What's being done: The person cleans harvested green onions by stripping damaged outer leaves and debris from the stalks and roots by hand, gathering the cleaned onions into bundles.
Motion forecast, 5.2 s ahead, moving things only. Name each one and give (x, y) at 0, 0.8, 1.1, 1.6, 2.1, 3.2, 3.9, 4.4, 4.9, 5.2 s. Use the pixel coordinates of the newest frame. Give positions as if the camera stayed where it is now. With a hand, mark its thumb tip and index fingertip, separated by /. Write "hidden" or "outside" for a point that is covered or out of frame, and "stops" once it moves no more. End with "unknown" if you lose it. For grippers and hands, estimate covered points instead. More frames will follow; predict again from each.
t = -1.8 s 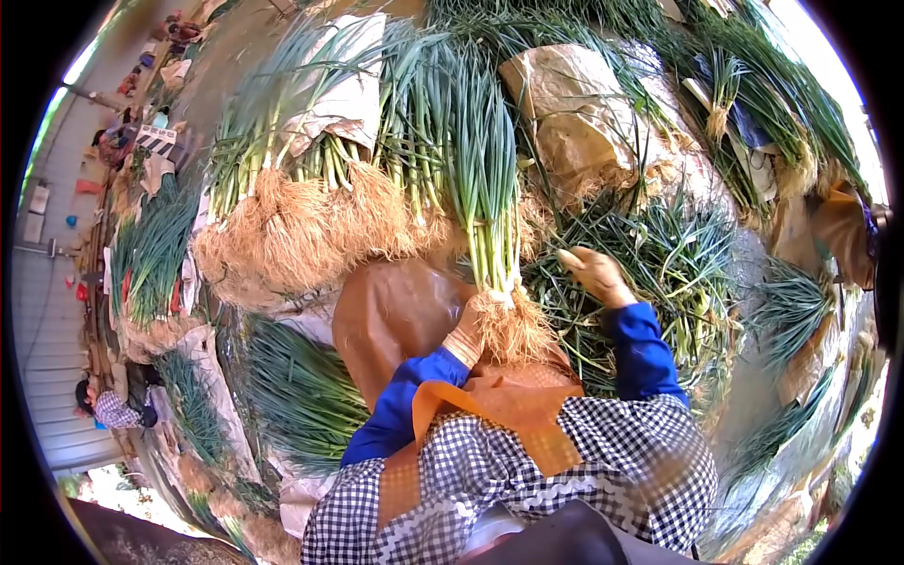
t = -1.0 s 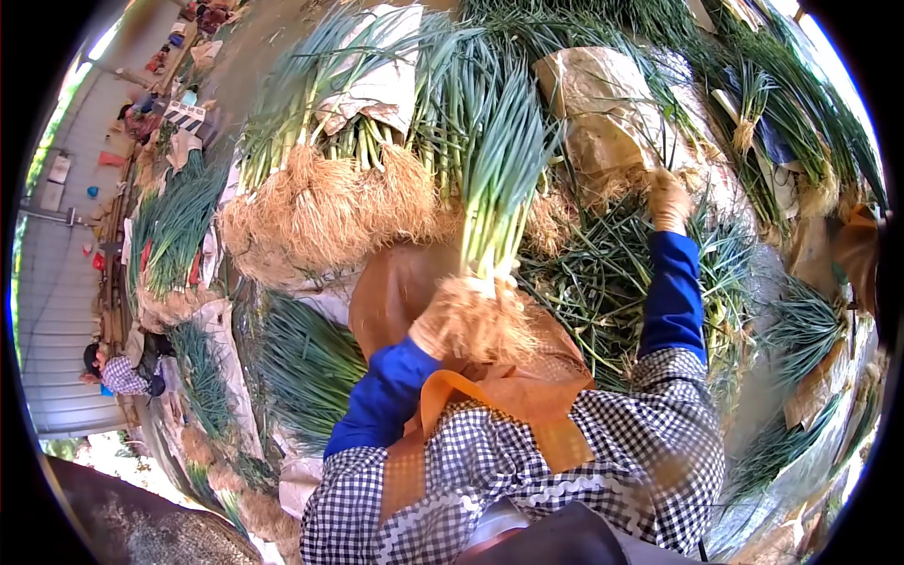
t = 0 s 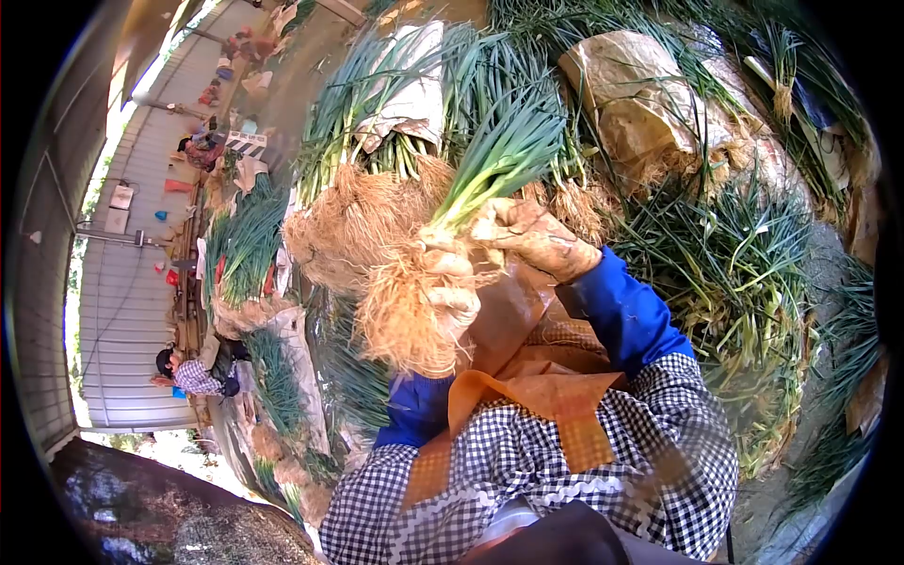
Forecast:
thick bunch of green onions: (463, 205) (145, 392) (243, 425) (340, 446) (358, 393) (358, 393) (358, 393) (358, 393) (358, 393) hidden
thin bunch of green onions: hidden hidden hidden hidden hidden hidden (548, 173) (555, 190) (544, 197) (545, 198)
left hand: (404, 254)/(414, 233) (222, 399)/(220, 384) (273, 426)/(272, 415) (435, 427)/(436, 421) (422, 455)/(415, 452) (396, 432)/(388, 426) (572, 248)/(563, 235) (550, 249)/(562, 244) (546, 247)/(553, 243) (549, 261)/(557, 259)
right hand: (479, 238)/(481, 239) (565, 237)/(566, 240) (575, 245)/(580, 251) (608, 251)/(615, 257) (540, 248)/(542, 247) (657, 318)/(667, 301) (559, 215)/(558, 217) (602, 222)/(601, 240) (681, 257)/(691, 265) (566, 195)/(555, 196)

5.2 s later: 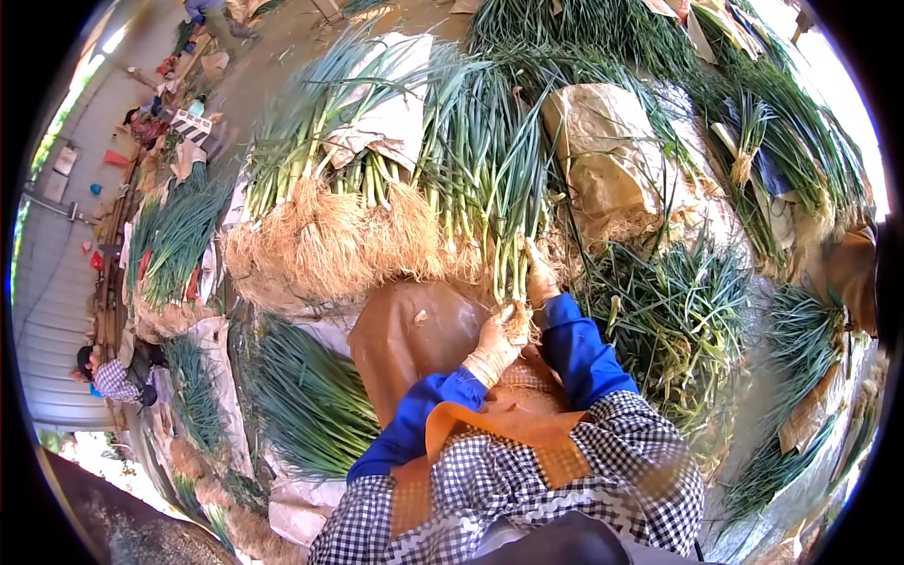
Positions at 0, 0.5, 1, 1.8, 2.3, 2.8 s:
thin bunch of green onions: (513, 243) (523, 254) (518, 252) (511, 244) (519, 230) (533, 249)
right hand: (535, 243)/(520, 241) (554, 284)/(541, 291) (543, 261)/(531, 259) (574, 290)/(575, 289) (540, 243)/(529, 244) (541, 274)/(543, 289)

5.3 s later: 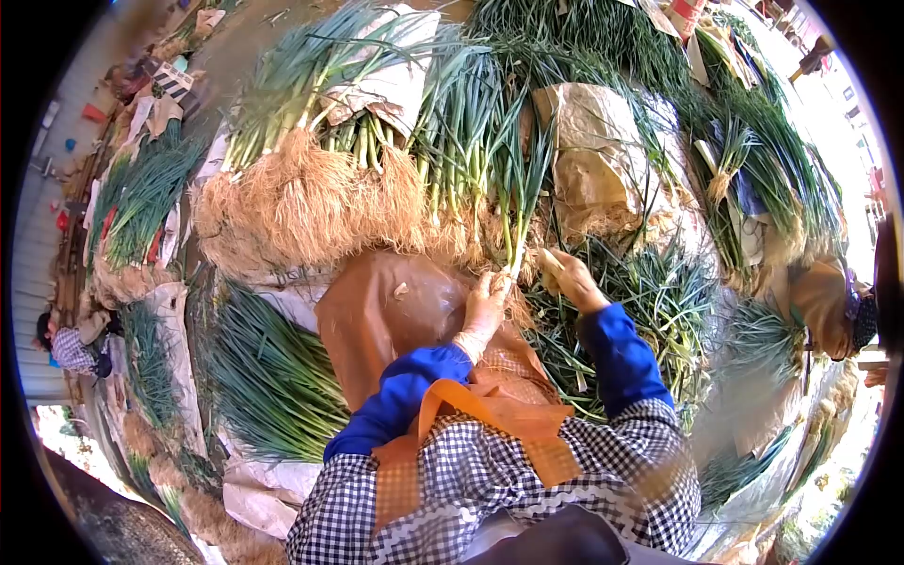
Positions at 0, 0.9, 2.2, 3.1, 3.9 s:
left hand: (507, 282)/(503, 274) (484, 271)/(500, 271) (480, 266)/(497, 266) (491, 274)/(497, 277) (502, 291)/(498, 266)
right hand: (547, 257)/(546, 270) (505, 239)/(509, 245) (533, 279)/(535, 263) (505, 249)/(503, 262) (507, 265)/(499, 260)

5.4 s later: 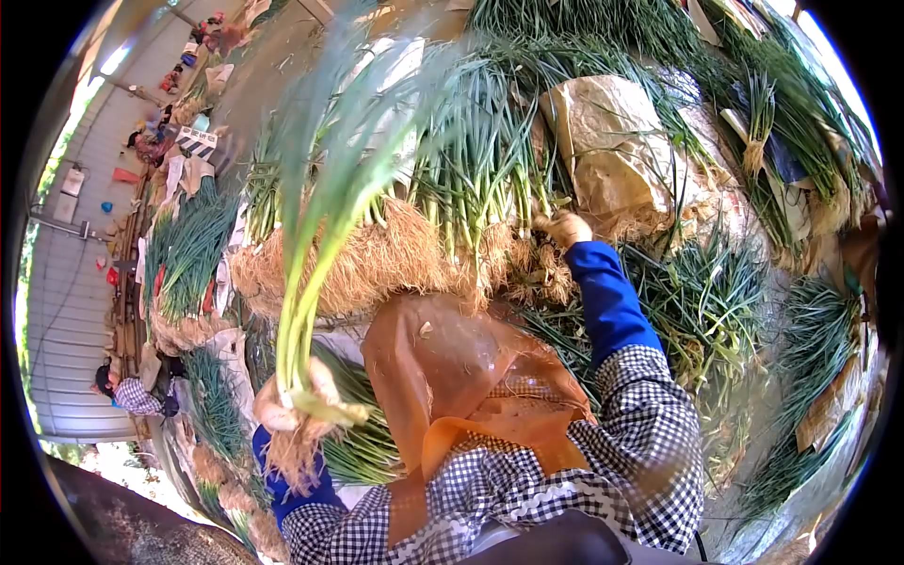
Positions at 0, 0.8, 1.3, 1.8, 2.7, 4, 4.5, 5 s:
thin bunch of green onions: (311, 275) (472, 268) (483, 268) (492, 270) (508, 276) (479, 268) stops
left hand: (303, 415)/(342, 382) (526, 321)/(521, 321) (529, 334)/(531, 322) (533, 328)/(543, 314) (533, 337)/(541, 336) (533, 317)/(536, 317) (535, 317)/(529, 317) (523, 308)/(528, 303)
right hand: (545, 211)/(552, 216) (554, 319)/(563, 328) (544, 268)/(536, 280) (584, 317)/(585, 328) (532, 344)/(544, 334) (544, 311)/(548, 297) (525, 265)/(538, 259) (613, 361)/(618, 358)

